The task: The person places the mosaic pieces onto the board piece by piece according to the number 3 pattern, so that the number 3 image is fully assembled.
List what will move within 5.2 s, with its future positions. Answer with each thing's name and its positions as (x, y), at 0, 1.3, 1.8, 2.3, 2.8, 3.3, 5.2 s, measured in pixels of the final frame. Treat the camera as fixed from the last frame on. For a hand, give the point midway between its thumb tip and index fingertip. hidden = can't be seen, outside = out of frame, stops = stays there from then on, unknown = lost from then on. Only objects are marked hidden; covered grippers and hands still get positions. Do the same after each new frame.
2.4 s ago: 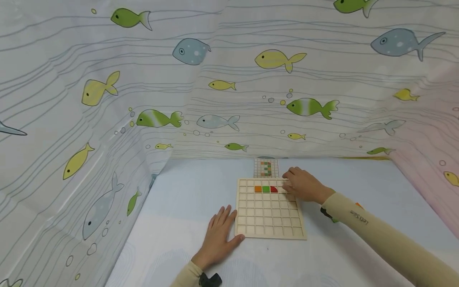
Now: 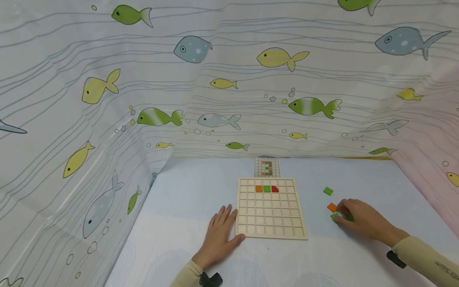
green square mosaic tile: (336, 217) (337, 219) (337, 218) (330, 212) (317, 206) (303, 198) (278, 196)
right hand: (333, 218) (338, 222) (336, 219) (330, 213) (317, 207) (304, 200) (277, 196)

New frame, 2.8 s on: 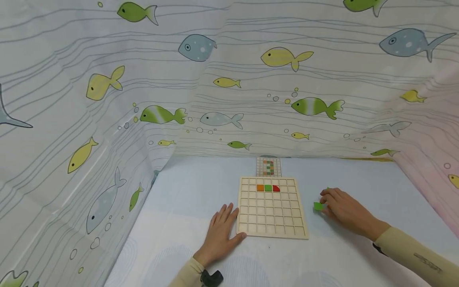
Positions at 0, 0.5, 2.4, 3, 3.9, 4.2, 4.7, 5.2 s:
green square mosaic tile: (318, 206) (305, 198) (279, 195) stops
right hand: (318, 207) (305, 200) (278, 195) stops

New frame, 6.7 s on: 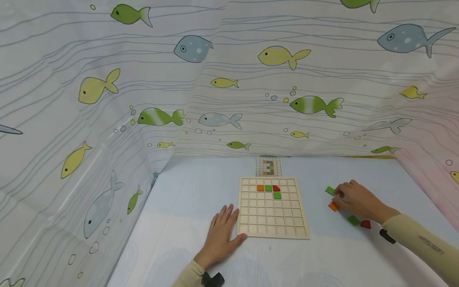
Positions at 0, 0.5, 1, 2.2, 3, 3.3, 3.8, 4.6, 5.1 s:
orange square mosaic tile: (334, 206) (334, 206) (334, 207) (331, 207) (330, 208) (330, 209) (329, 208) (325, 205) (311, 200)
right hand: (331, 200) (335, 208) (334, 212) (328, 212) (329, 212) (327, 212) (327, 210) (322, 206) (309, 202)

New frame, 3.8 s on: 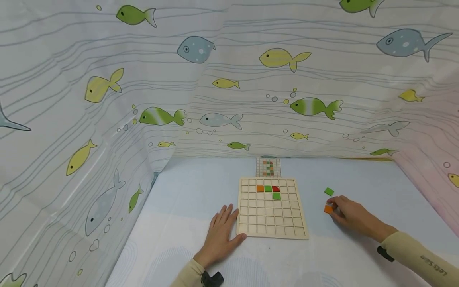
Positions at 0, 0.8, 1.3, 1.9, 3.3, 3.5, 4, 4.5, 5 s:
orange square mosaic tile: (328, 209) (324, 205) (310, 201) (296, 199) (279, 203) stops
right hand: (326, 211) (321, 206) (309, 203) (294, 200) (276, 204) stops

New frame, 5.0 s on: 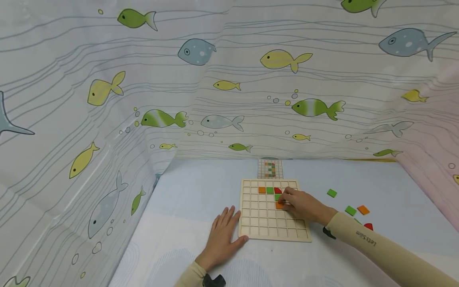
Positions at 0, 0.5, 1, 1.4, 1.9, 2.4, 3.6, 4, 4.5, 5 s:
right hand: (278, 208) (280, 205) (305, 195) (325, 193) (333, 198) (333, 197) (329, 196) stops

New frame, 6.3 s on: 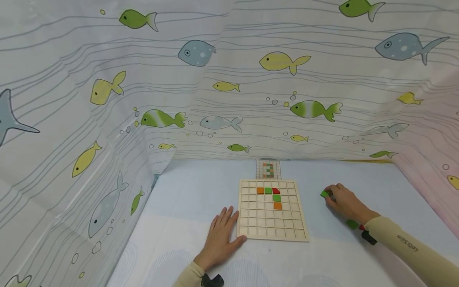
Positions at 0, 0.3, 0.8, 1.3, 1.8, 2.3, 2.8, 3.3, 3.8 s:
green square mosaic tile: (324, 195) (321, 194) (309, 197) (298, 200) (289, 202) (279, 202) (272, 205) stops
right hand: (323, 197) (319, 197) (307, 198) (296, 200) (286, 202) (277, 204) (269, 206) stops

